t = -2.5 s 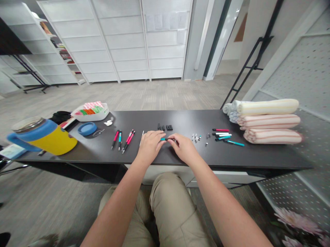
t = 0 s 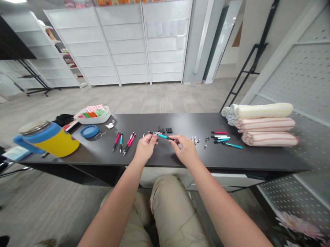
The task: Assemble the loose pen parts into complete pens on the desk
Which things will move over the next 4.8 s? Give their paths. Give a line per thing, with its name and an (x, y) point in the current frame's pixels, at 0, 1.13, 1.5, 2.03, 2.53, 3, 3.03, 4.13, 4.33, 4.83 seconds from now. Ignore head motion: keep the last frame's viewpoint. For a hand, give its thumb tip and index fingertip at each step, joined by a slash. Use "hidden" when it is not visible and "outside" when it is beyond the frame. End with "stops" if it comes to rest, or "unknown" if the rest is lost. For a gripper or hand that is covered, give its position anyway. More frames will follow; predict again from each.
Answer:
teal pen with black grip: (163, 137) (141, 144) (141, 145) (136, 130) (138, 134) (128, 132) (127, 132) hidden hidden hidden
left hand: (157, 135)/(159, 135) (133, 132)/(135, 143) (134, 132)/(135, 143) (139, 131)/(140, 129) (141, 137)/(137, 133) (129, 134)/(128, 134) (128, 134)/(127, 134) (136, 139)/(135, 140) (135, 140)/(134, 141) (131, 139)/(134, 140)
right hand: (170, 141)/(169, 139) (167, 143)/(167, 143) (167, 143)/(168, 144) (168, 143)/(168, 144) (168, 142)/(168, 144) (169, 142)/(169, 144) (169, 142)/(169, 144) (169, 142)/(168, 144) (172, 141)/(171, 144) (236, 148)/(236, 145)

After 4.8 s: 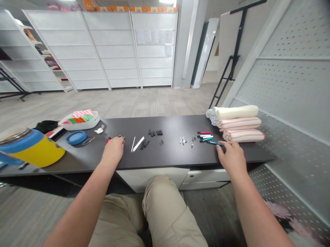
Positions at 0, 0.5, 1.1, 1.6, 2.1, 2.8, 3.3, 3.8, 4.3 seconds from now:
teal pen barrel: (214, 143) (215, 143) (162, 150) (131, 141) (134, 139) (150, 141) (157, 145) (155, 146) (143, 142)
white ink refill: (133, 143) (133, 143) (133, 143) hidden hidden (157, 146) (172, 138) (171, 140) (164, 148)
left hand: (122, 143)/(125, 144) (124, 142)/(125, 142) (157, 152)/(158, 143) (133, 143)/(130, 147) (131, 143)/(130, 145) (158, 145)/(150, 149) (158, 146)/(160, 148) (158, 146)/(160, 148) (143, 137)/(145, 139)
right hand: (218, 146)/(219, 143) (221, 145)/(221, 145) (166, 153)/(165, 152) (161, 143)/(161, 144) (162, 142)/(162, 145) (160, 148)/(153, 144) (171, 137)/(167, 139) (169, 139)/(167, 141) (165, 147)/(161, 149)

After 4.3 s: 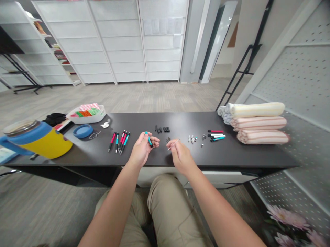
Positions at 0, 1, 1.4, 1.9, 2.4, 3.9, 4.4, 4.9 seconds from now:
teal pen barrel: (149, 139) (157, 138) (158, 138) (157, 138) (158, 138) (158, 145) (158, 145) (163, 147)
white ink refill: (172, 146) (196, 137) (197, 138) (195, 136) (193, 137) (168, 149) (175, 145) (182, 143)
left hand: (150, 134)/(151, 136) (158, 139)/(160, 142) (159, 140)/(161, 143) (159, 140)/(161, 143) (159, 140)/(161, 143) (167, 149)/(165, 149) (165, 145)/(164, 149) (168, 147)/(168, 151)
right hand: (173, 145)/(168, 147) (193, 141)/(197, 143) (192, 140)/(194, 141) (191, 139)/(193, 140) (190, 139)/(193, 140) (166, 151)/(167, 151) (168, 147)/(168, 148) (172, 143)/(172, 146)

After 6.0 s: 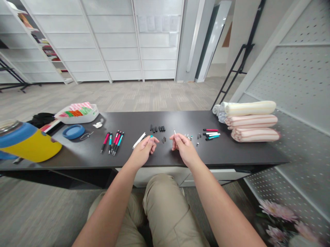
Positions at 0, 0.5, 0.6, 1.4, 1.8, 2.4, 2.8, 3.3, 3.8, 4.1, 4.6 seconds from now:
teal pen barrel: (152, 137) (153, 143) (155, 145) (158, 147) stops
white ink refill: (175, 136) (171, 142) (171, 141) (170, 141) stops
left hand: (154, 138)/(158, 143) (158, 143)/(162, 144) (161, 145)/(163, 146) (164, 148)/(166, 150) stops
right hand: (175, 136)/(171, 140) (172, 139)/(168, 141) (174, 138)/(169, 140) (171, 140)/(166, 143) (168, 143)/(167, 143) (167, 144)/(166, 145) stops

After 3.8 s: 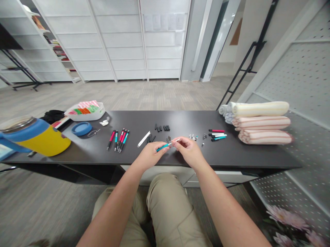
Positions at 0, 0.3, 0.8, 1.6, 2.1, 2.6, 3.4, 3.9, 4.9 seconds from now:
teal pen barrel: (163, 147) (163, 147) (163, 147) (163, 147) (163, 147) (163, 147) (157, 138) stops
white ink refill: (175, 141) (175, 142) (174, 142) (174, 142) (173, 142) (173, 142) (160, 130) (161, 130) (163, 138)
left hand: (169, 148)/(170, 151) (170, 148)/(171, 151) (169, 148)/(171, 151) (169, 148)/(170, 152) (169, 148)/(169, 153) (169, 148)/(168, 153) (160, 139)/(165, 143) (161, 139)/(164, 143) (155, 143)/(156, 140)
right hand: (173, 142)/(171, 144) (172, 143)/(170, 144) (171, 143)/(170, 145) (170, 145)/(169, 146) (169, 146)/(168, 144) (172, 143)/(171, 145) (170, 142)/(170, 137) (170, 142)/(170, 140) (177, 137)/(175, 137)

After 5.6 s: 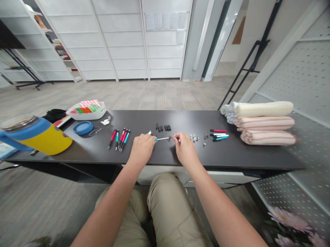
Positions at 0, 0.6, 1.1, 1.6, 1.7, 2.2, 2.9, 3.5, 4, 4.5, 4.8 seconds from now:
teal pen barrel: (156, 140) (156, 141) (157, 141) (151, 138) (140, 134) (138, 132) (141, 135) (151, 141) (153, 143) stops
white ink refill: (163, 139) (164, 139) (164, 141) (158, 134) (144, 126) (138, 123) (144, 126) (159, 135) (162, 139) (162, 139) hidden
small metal spring: (173, 137) (171, 138) (169, 140) (161, 132) (145, 121) (138, 119) (145, 121) (163, 133) (166, 138) (165, 137) hidden
black pen grip section: hidden hidden hidden hidden (153, 139) (153, 144) (153, 151) (172, 136) (172, 135) (170, 136) (163, 140)
left hand: (155, 143)/(156, 140) (155, 143)/(157, 141) (156, 144)/(157, 142) (153, 139)/(155, 139) (145, 134)/(149, 135) (141, 131)/(146, 134) (145, 134)/(148, 137) (155, 142)/(156, 143) (157, 144)/(158, 144) stops
right hand: (175, 139)/(173, 139) (175, 139)/(172, 139) (172, 140)/(170, 141) (172, 140)/(171, 136) (171, 141)/(170, 137) (160, 143)/(154, 137) (155, 153)/(153, 152) (176, 133)/(176, 134) (174, 133)/(174, 133) (174, 134)/(174, 134) (167, 140)/(167, 138)

